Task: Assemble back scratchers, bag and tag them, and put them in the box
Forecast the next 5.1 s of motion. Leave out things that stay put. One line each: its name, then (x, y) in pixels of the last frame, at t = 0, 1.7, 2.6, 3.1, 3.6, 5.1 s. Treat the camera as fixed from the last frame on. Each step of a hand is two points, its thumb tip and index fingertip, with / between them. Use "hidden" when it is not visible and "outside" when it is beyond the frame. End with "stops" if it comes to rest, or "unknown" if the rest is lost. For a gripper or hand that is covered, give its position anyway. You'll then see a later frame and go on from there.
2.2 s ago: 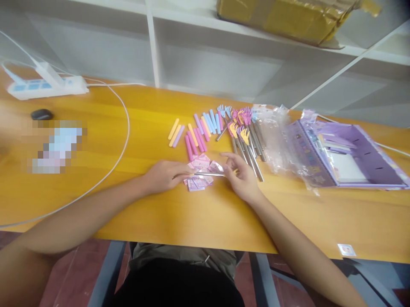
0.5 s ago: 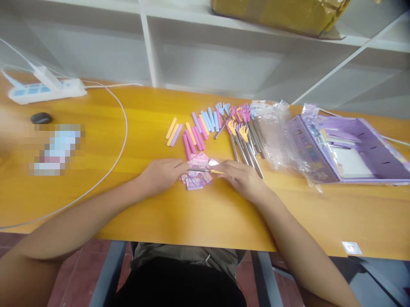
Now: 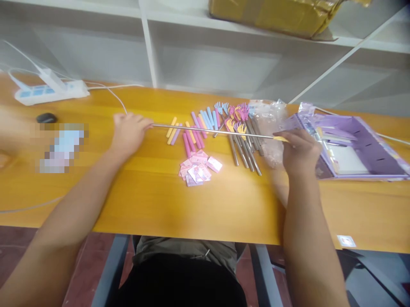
yellow telescopic back scratcher: (208, 130) (213, 131) (195, 140) (200, 141) (199, 142) (192, 152)
left hand: (151, 126)/(153, 129) (152, 124)/(147, 125) (172, 140)/(172, 139) (173, 141)/(174, 142) (171, 141)/(172, 141) (179, 152)/(178, 151)
right hand: (280, 138)/(268, 137) (296, 140)/(301, 136) (243, 148)/(244, 142) (250, 146)/(247, 139) (253, 148)/(249, 143) (221, 156)/(215, 156)

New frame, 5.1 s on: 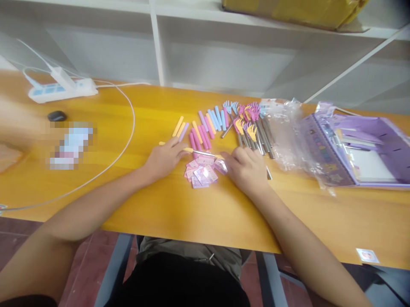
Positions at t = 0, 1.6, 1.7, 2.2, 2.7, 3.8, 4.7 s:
yellow telescopic back scratcher: (198, 153) (240, 130) (241, 131) (245, 132) (218, 135) (195, 149) (198, 150)
left hand: (185, 151)/(184, 150) (154, 121)/(150, 121) (155, 122)/(152, 122) (155, 123)/(156, 120) (173, 133)/(176, 132) (185, 148)/(187, 147) (187, 149)/(187, 147)
right hand: (229, 157)/(222, 157) (359, 144)/(356, 143) (351, 158)/(354, 154) (361, 156)/(359, 148) (289, 145)/(283, 152) (227, 159)/(225, 159) (226, 158)/(223, 159)

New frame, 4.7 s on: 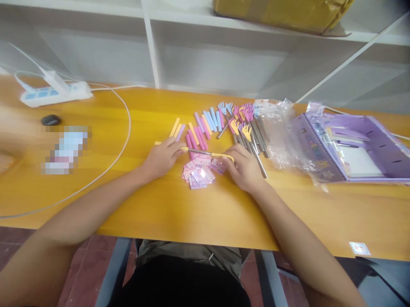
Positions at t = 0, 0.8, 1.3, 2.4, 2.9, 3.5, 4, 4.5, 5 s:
yellow telescopic back scratcher: (195, 151) (194, 153) (210, 134) (238, 128) (240, 130) (237, 123) (215, 135) (190, 146) (190, 152)
left hand: (183, 150)/(184, 148) (184, 151)/(184, 152) (164, 130)/(164, 130) (152, 124)/(153, 122) (155, 125)/(156, 126) (148, 121)/(149, 121) (169, 135)/(167, 135) (183, 147)/(179, 145) (184, 153)/(181, 151)
right hand: (223, 159)/(219, 159) (219, 159)/(218, 160) (275, 139)/(272, 145) (339, 152)/(358, 132) unknown

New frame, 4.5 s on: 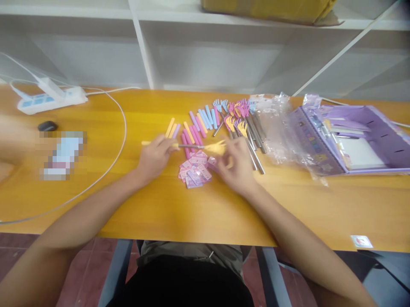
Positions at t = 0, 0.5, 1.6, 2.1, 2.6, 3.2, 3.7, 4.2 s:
yellow telescopic back scratcher: (184, 146) (186, 152) (183, 147) (168, 136) (172, 156) (180, 164) (188, 164) (236, 164)
clear plastic sleeve bag: hidden hidden (289, 135) (248, 143) (183, 157) (184, 189) (192, 190) (179, 171)
left hand: (177, 147)/(175, 145) (179, 153)/(177, 151) (177, 151)/(172, 155) (183, 151)/(183, 156) (192, 176)/(189, 185) (192, 179)/(194, 192) (190, 183)/(204, 185) (174, 149)/(183, 163)

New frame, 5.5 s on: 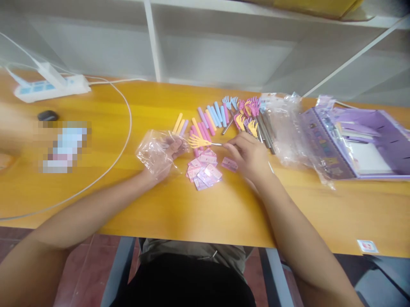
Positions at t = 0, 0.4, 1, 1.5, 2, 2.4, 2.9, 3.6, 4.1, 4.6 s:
yellow telescopic back scratcher: (224, 146) (224, 146) (221, 149) (221, 150) (221, 150) (214, 152) (198, 148) (188, 155) (180, 142) (159, 144)
clear plastic sleeve bag: (157, 152) (156, 154) (155, 152) (152, 159) (155, 153) (157, 154) (147, 153) (134, 141) (143, 140) (142, 133)
left hand: (183, 139)/(178, 143) (185, 143)/(180, 143) (182, 139)/(175, 142) (186, 144)/(183, 142) (186, 145)/(186, 144) (190, 147)/(187, 148) (178, 136)/(180, 138) (193, 150)/(195, 154) (175, 132)/(178, 138) (199, 162)/(200, 163)
right hand: (224, 145)/(225, 149) (223, 147)/(224, 150) (220, 149)/(223, 153) (220, 149)/(221, 153) (219, 148)/(221, 154) (213, 151)/(214, 156) (212, 152)/(222, 163) (205, 160)/(209, 163) (220, 149)/(212, 148) (200, 168)/(208, 161)

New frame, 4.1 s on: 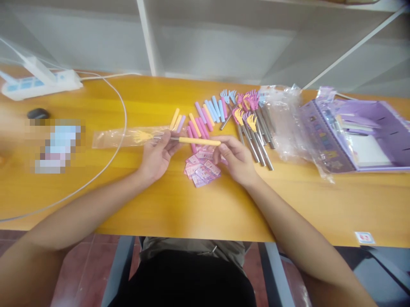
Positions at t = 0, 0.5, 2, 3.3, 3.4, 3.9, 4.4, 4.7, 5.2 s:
yellow telescopic back scratcher: (176, 139) (154, 141) (162, 136) (159, 132) (159, 132) (167, 134) (169, 133) stops
clear plastic sleeve bag: (138, 137) (137, 130) (151, 123) (144, 122) (146, 122) (160, 128) (162, 124) (160, 123) (165, 122)
left hand: (171, 129)/(174, 134) (196, 159)/(198, 160) (178, 139)/(185, 149) (192, 151)/(185, 150) (191, 151)/(186, 147) (190, 149)/(186, 147) (201, 165)/(195, 157) (203, 176)/(199, 159) (203, 173)/(199, 161)
right hand: (218, 145)/(210, 144) (198, 165)/(206, 157) (197, 166)/(201, 168) (199, 162)/(210, 164) (200, 161)/(210, 162) (200, 171)/(196, 151) (197, 171)/(200, 168) (195, 169)/(201, 168) (195, 173)/(200, 154)

